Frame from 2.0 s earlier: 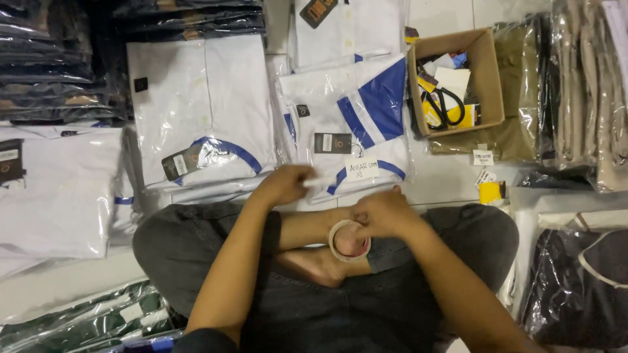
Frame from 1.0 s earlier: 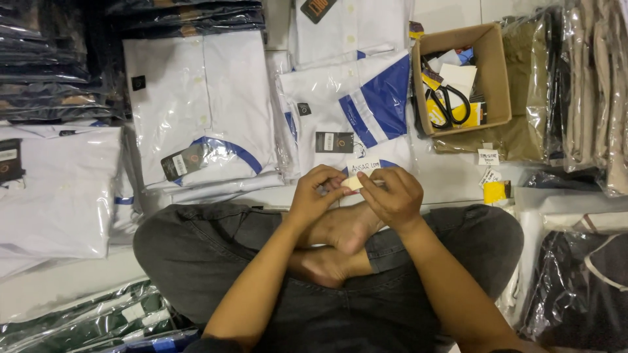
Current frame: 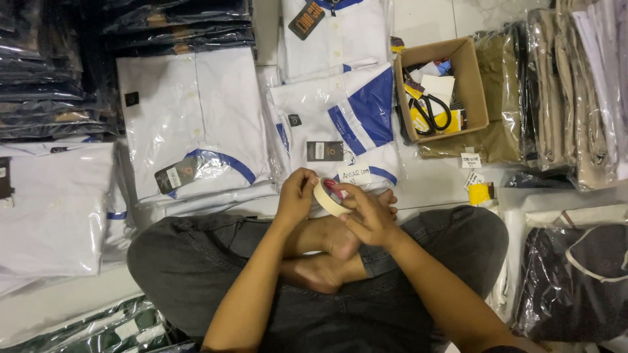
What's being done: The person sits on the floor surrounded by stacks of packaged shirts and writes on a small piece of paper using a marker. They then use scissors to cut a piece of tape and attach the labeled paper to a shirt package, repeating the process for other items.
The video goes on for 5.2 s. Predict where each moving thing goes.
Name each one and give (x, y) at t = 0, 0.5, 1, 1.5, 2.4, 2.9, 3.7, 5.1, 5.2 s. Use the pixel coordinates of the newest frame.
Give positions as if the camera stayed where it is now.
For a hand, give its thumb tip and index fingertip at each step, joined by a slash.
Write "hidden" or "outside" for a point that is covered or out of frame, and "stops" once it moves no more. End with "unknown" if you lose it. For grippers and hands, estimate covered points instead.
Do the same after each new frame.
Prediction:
roll of masking tape: (333, 197) (338, 201) (330, 196) (348, 209) (345, 217) (346, 223) (330, 215) (309, 207) (309, 207)
black scissors: (428, 111) (428, 111) (428, 111) (422, 102) (398, 210) (388, 206) (427, 167) (434, 167) (434, 167)
left hand: (314, 180)/(316, 183) (316, 184)/(316, 187) (328, 200)/(312, 184) (345, 193)/(338, 190) (343, 195)/(338, 190) (345, 198)/(345, 194) (316, 180)/(311, 177) (339, 167)/(336, 169) (339, 167)/(336, 168)
right hand: (343, 216)/(335, 186) (339, 212)/(337, 180) (335, 222)/(341, 173) (422, 117)/(434, 85) (409, 244)/(392, 192) (399, 218)/(378, 194) (438, 181)/(436, 162) (361, 162)/(360, 147) (361, 160)/(361, 147)

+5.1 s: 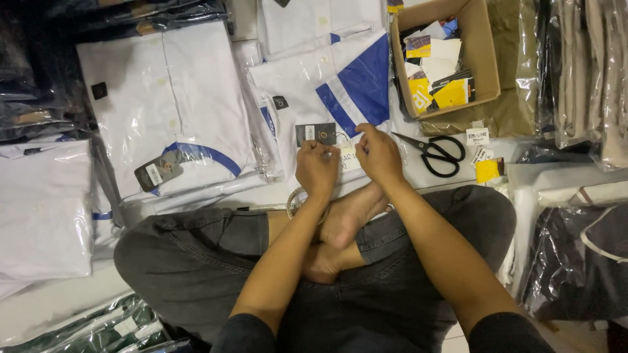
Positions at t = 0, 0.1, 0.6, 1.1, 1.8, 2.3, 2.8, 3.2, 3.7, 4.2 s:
handwritten "Ansar XL" paper label: (349, 157) (350, 158) (350, 162) (356, 164) (397, 156) (399, 158) (350, 185) (346, 181) (350, 185) (364, 191)
left hand: (336, 154)/(333, 156) (336, 153)/(333, 155) (341, 158)/(337, 157) (345, 160)/(340, 155) (347, 165)/(343, 140) (350, 173)/(361, 147) (315, 192)/(314, 156) (311, 199)/(325, 168) (329, 193)/(342, 169) (327, 199)/(335, 163)
right hand: (360, 148)/(358, 132) (360, 146)/(360, 132) (357, 156)/(357, 146) (357, 152)/(365, 133) (398, 144)/(406, 123) (400, 144)/(407, 125) (355, 174)/(365, 145) (354, 175)/(379, 131) (350, 173)/(368, 133) (369, 159)/(397, 126)

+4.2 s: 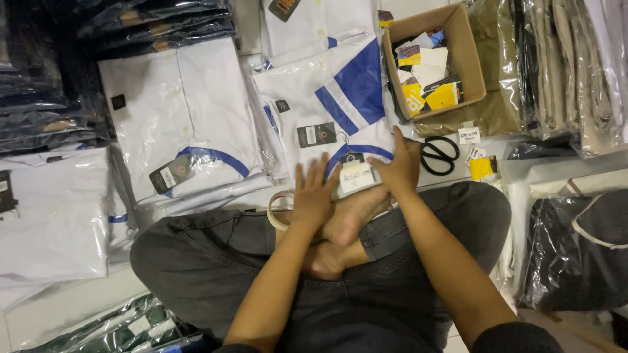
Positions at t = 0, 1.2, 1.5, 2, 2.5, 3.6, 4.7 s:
roll of masking tape: (285, 210) (285, 210) (285, 210) (285, 210) (285, 210) (285, 210) (350, 170)
packaged white shirts with blue sleeve: (326, 110) (339, 128) (340, 135) (328, 124) (340, 133) (459, 50) (439, 50)
left hand: (331, 198)/(337, 164) (307, 177)/(298, 174) (306, 168)/(298, 172) (308, 169)/(290, 160) (293, 162)/(277, 144) (420, 120)/(396, 94) (287, 186)/(301, 156)
right hand: (369, 160)/(394, 128) (386, 134)/(392, 127) (382, 135)/(390, 137) (377, 123)/(392, 107) (398, 122)/(397, 121) (490, 102)/(544, 83) (351, 194)/(346, 169)

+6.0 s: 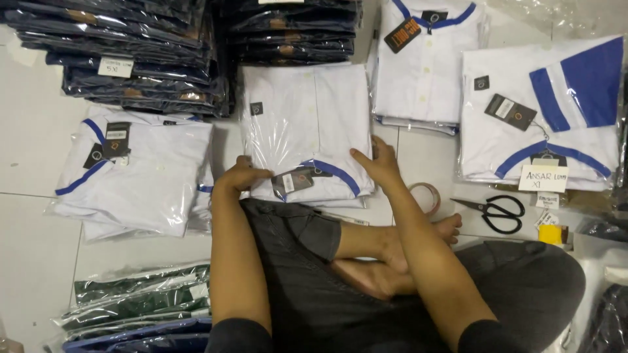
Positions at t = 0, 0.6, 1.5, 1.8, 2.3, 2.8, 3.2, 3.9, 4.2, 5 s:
packaged white shirts with blue collar: (306, 132) (311, 123) (318, 120) (319, 115) (316, 128) (306, 128) (315, 131) (325, 136) (333, 136) (329, 132)
left hand: (269, 174)/(246, 160) (287, 154)/(254, 152) (302, 195)/(327, 152) (307, 176)/(309, 145) (278, 147)/(262, 145) (272, 152)/(246, 155) (282, 160)/(251, 165) (299, 149)/(265, 147) (300, 149)/(265, 152) (259, 147)/(257, 145)
right hand: (349, 148)/(365, 140) (353, 142)/(372, 137) (361, 190)/(346, 160) (355, 147)/(337, 142) (362, 134)/(372, 134) (348, 129)/(369, 119) (354, 136)/(376, 124) (366, 151)/(374, 147) (380, 145)/(389, 144) (554, 196)/(547, 184)

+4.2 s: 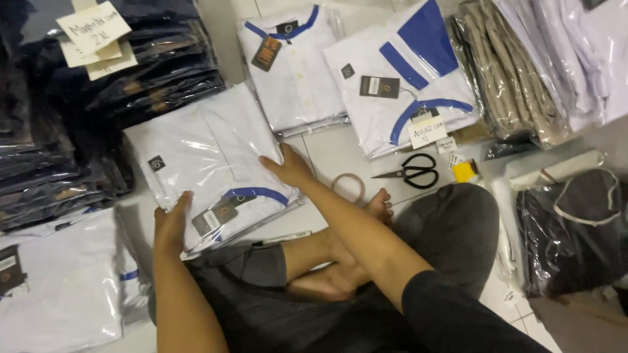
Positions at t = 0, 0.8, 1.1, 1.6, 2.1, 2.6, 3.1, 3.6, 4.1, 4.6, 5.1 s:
roll of masking tape: (347, 188) (347, 188) (347, 188) (347, 188) (347, 188) (347, 188) (339, 178) (332, 182) (327, 187) stops
handwritten "Ansar XL" paper label: (427, 131) (427, 131) (425, 130) (402, 136) (327, 109) (317, 99) stops
packaged white shirts with blue sleeve: (402, 78) (387, 76) (397, 80) (380, 110) (283, 33) (287, 59) (294, 75) stops
packaged white shirts with blue collar: (212, 167) (197, 172) stops
small blank white paper: hidden hidden hidden hidden hidden hidden (385, 79) (364, 100) (318, 163) (312, 166) (305, 170)
spare white paper card: hidden hidden hidden hidden hidden hidden hidden hidden hidden (380, 94) (368, 98)
left hand: (191, 190)/(163, 207) (146, 207)/(146, 205) (166, 199)/(154, 192) (294, 111)/(306, 107) (230, 28)/(212, 11) (252, 64)/(218, 52) (337, 190)/(338, 181) (334, 194)/(331, 190) (320, 188)/(301, 173) (312, 182)/(309, 178) (305, 180)/(308, 178)
right hand: (260, 157)/(277, 149) (424, 138)/(416, 130) (415, 120)/(414, 122) (386, 136)/(382, 122) (315, 99)/(314, 77) (390, 81)/(387, 70) (396, 72)/(397, 75) (380, 102)/(377, 106) (330, 155)/(326, 157) (389, 105)/(404, 86) (339, 178)/(334, 163)

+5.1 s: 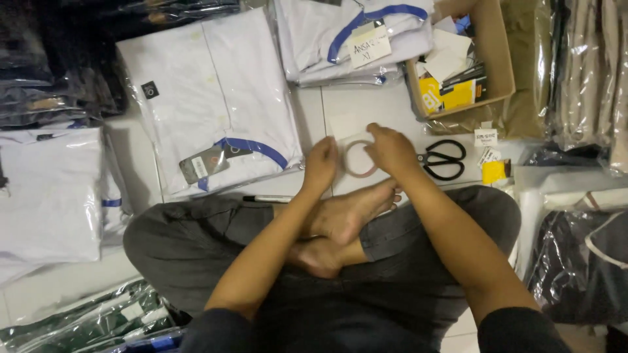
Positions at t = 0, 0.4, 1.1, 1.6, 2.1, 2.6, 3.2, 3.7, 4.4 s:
white marker pen: (269, 199) (270, 202) (382, 171) (411, 179) (364, 181) (369, 180) (404, 154) (385, 132) (371, 116)
roll of masking tape: (360, 158) (360, 160) (372, 161) (372, 161) (372, 161) (372, 161) (376, 165) (404, 128) (404, 128)
small blank white paper: (345, 130) (345, 130) (345, 130) (345, 130) (345, 130) (345, 130) (345, 130) (345, 130) (334, 119)
left hand: (334, 143)/(336, 140) (303, 194)/(303, 197) (351, 183)/(353, 163) (331, 169)/(341, 183) (361, 154)/(363, 146) (363, 155)/(367, 148) (345, 171)/(338, 145) (348, 171)/(339, 145) (348, 170)/(342, 141)
right hand: (370, 150)/(369, 130) (361, 155)/(358, 141) (367, 173)/(364, 176) (384, 168)/(385, 176) (360, 184)/(383, 193) (358, 185)/(384, 192) (397, 132)/(371, 141) (391, 117)/(366, 118) (350, 129)/(347, 124)

